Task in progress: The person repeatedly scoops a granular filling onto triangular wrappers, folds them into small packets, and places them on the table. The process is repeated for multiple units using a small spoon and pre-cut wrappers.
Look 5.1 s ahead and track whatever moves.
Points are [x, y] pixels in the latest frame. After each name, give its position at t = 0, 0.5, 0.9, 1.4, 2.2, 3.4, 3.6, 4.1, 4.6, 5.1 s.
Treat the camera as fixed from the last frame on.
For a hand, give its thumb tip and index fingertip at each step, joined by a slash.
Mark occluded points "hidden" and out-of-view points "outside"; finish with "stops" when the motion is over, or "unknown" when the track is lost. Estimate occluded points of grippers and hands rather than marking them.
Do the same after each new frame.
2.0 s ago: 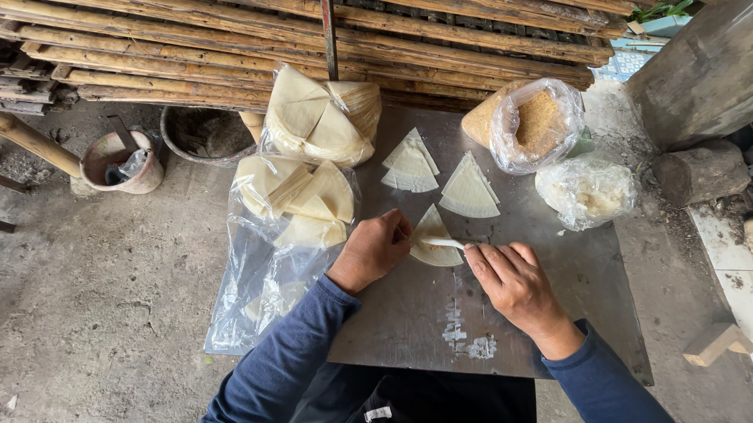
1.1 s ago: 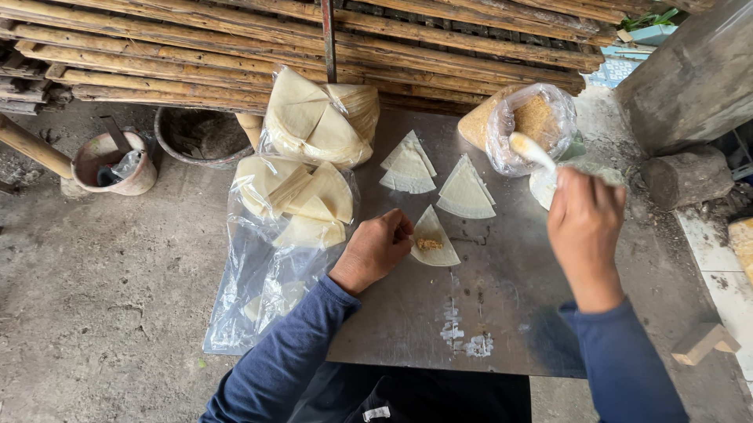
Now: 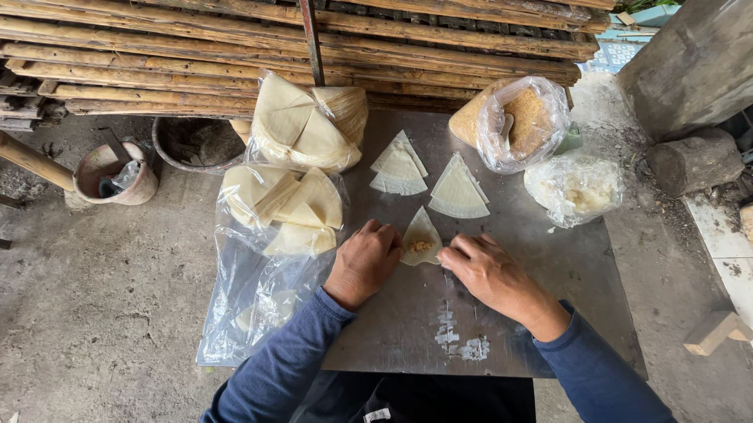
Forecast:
left hand: [397, 248]/[395, 244] [403, 243]/[400, 236] [398, 254]/[389, 244] [403, 243]/[400, 235] [412, 253]/[409, 246] [419, 254]/[417, 244] [416, 249]/[415, 237] [412, 234]/[408, 219] [417, 248]/[415, 238] [413, 235]/[409, 228]
right hand: [448, 267]/[448, 260] [451, 259]/[445, 250] [453, 259]/[443, 251] [445, 256]/[440, 252] [430, 261]/[430, 248] [429, 267]/[430, 247] [434, 246]/[432, 237] [433, 237]/[433, 223] [426, 246]/[429, 238] [423, 243]/[426, 238]

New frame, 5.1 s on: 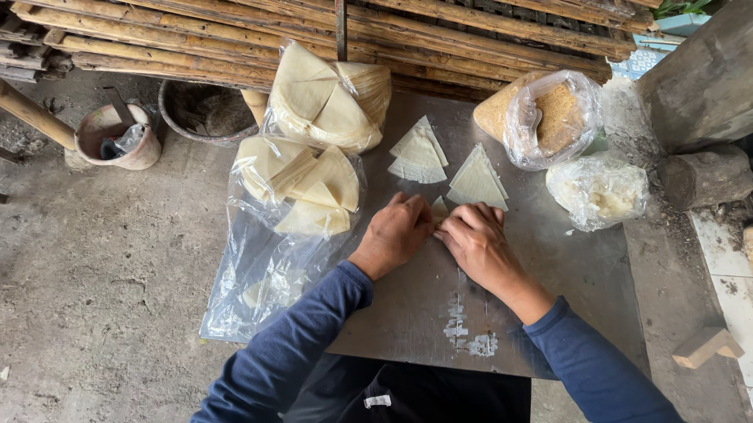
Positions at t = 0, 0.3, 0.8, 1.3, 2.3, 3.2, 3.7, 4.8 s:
left hand: [428, 225]/[424, 217] [428, 225]/[422, 217] [425, 218]/[421, 215] [427, 213]/[427, 211] [422, 229]/[427, 219] [406, 192]/[403, 180] [405, 192]/[401, 181] [417, 200]/[417, 190]
right hand: [439, 234]/[442, 229] [435, 236]/[440, 224] [438, 228]/[442, 216] [441, 222]/[443, 210] [437, 251]/[439, 228] [437, 244]/[440, 201] [445, 226]/[445, 216] [460, 330]/[450, 316]

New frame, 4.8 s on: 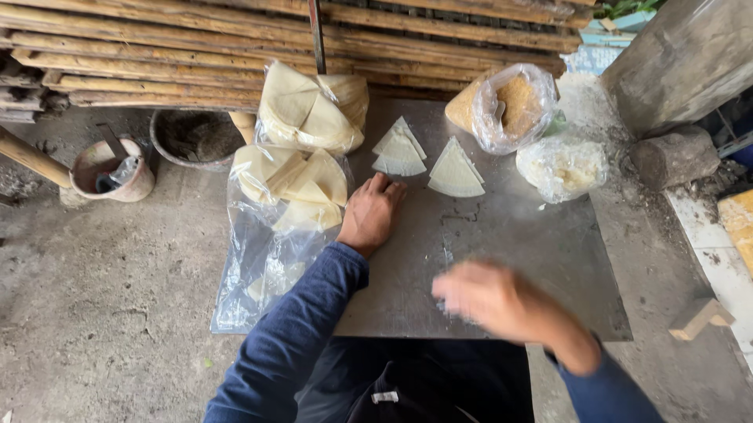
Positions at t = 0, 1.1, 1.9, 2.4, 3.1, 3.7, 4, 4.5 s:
small white plastic spoon: [500, 113] [500, 113] [500, 113] [500, 113] [500, 121] [511, 130] [523, 122] [512, 130]
triangular pastry wrapper: [454, 170] [477, 162] [456, 174] [421, 212] [426, 225] stops
left hand: [402, 196]/[401, 187] [446, 206]/[434, 180] [408, 174]/[399, 177] [409, 224]/[401, 214] [407, 230]/[401, 218] stops
right hand: [450, 304]/[440, 292] [493, 158]/[492, 155] [455, 192]/[448, 181] [413, 242]/[412, 234] [501, 133]/[510, 131] [526, 138]/[528, 136] [548, 132]/[541, 132] [530, 132]/[526, 135]

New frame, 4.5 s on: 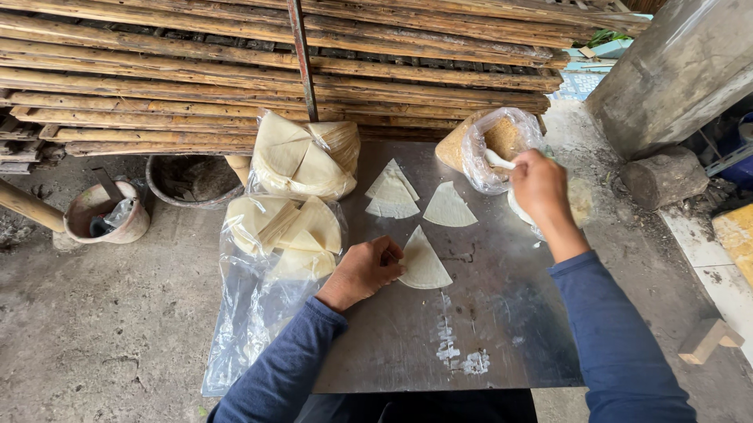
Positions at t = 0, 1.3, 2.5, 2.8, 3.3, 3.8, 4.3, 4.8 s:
small white plastic spoon: [501, 162] [425, 260] [509, 165] [479, 153] stops
right hand: [519, 164]/[516, 166] [473, 280]/[457, 260] [541, 183]/[540, 180] [472, 223]/[475, 208] [440, 288]/[437, 279] [431, 269]/[428, 258] [421, 282]/[424, 266] [420, 285]/[422, 271]

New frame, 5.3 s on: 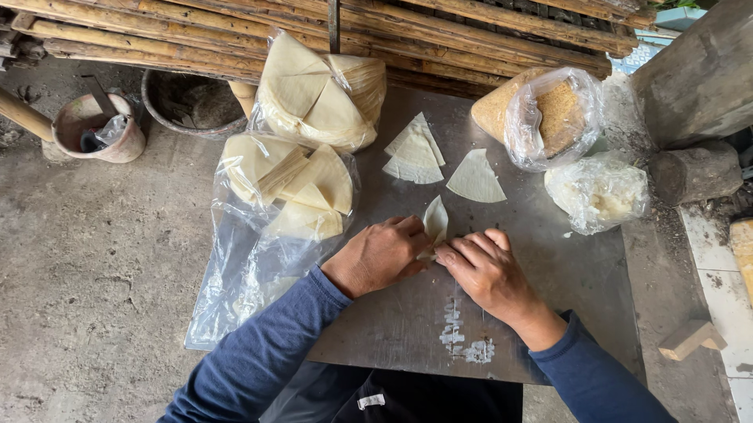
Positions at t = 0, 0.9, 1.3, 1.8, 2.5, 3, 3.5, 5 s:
left hand: [423, 267]/[428, 245] [425, 229]/[424, 223] [426, 229]/[424, 223] [427, 239]/[426, 231] [431, 224]/[425, 217] [430, 217]/[425, 211] [426, 214]/[423, 209] [411, 208]/[413, 195]
right hand: [442, 262]/[439, 247] [441, 234]/[441, 225] [442, 242]/[440, 234] [437, 243]/[440, 234] [438, 234]/[442, 228] [441, 228]/[443, 225] [444, 224]/[445, 220] [413, 286]/[435, 229]

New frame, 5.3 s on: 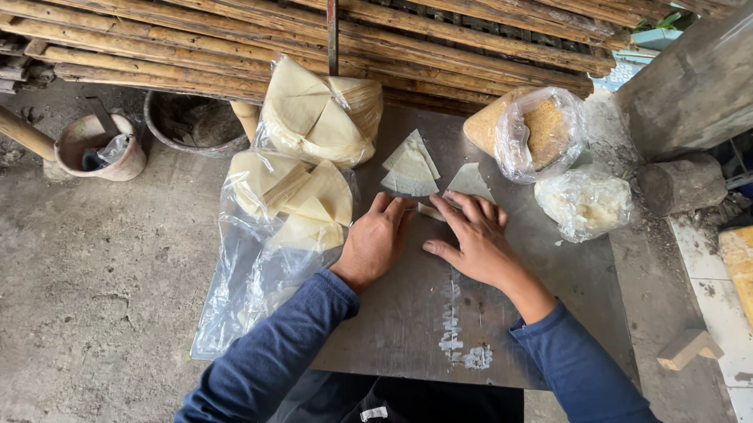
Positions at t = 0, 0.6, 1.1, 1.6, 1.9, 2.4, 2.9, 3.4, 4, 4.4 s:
triangular pastry wrapper: [429, 213] [434, 195] outside hidden hidden hidden hidden hidden hidden hidden
triangular pastry wrapper: [469, 182] [469, 182] [469, 182] [469, 182] [469, 182] [465, 180] [439, 221] [431, 264] stops
left hand: [411, 216]/[412, 205] [411, 214]/[413, 202] [415, 205]/[415, 196] [407, 202]/[408, 189] [408, 208]/[410, 193] [409, 212]/[410, 202] [408, 208]/[408, 200] [410, 219]/[397, 216] [415, 277]/[403, 266] [419, 274]/[408, 262]
right hand: [427, 244]/[436, 196] [438, 204]/[439, 190] outside/[427, 422] [411, 375]/[410, 362] [451, 397]/[440, 381] [475, 196]/[475, 196] [447, 242]/[448, 235] [504, 216]/[503, 201] [545, 141]/[550, 140] [553, 148]/[553, 138]

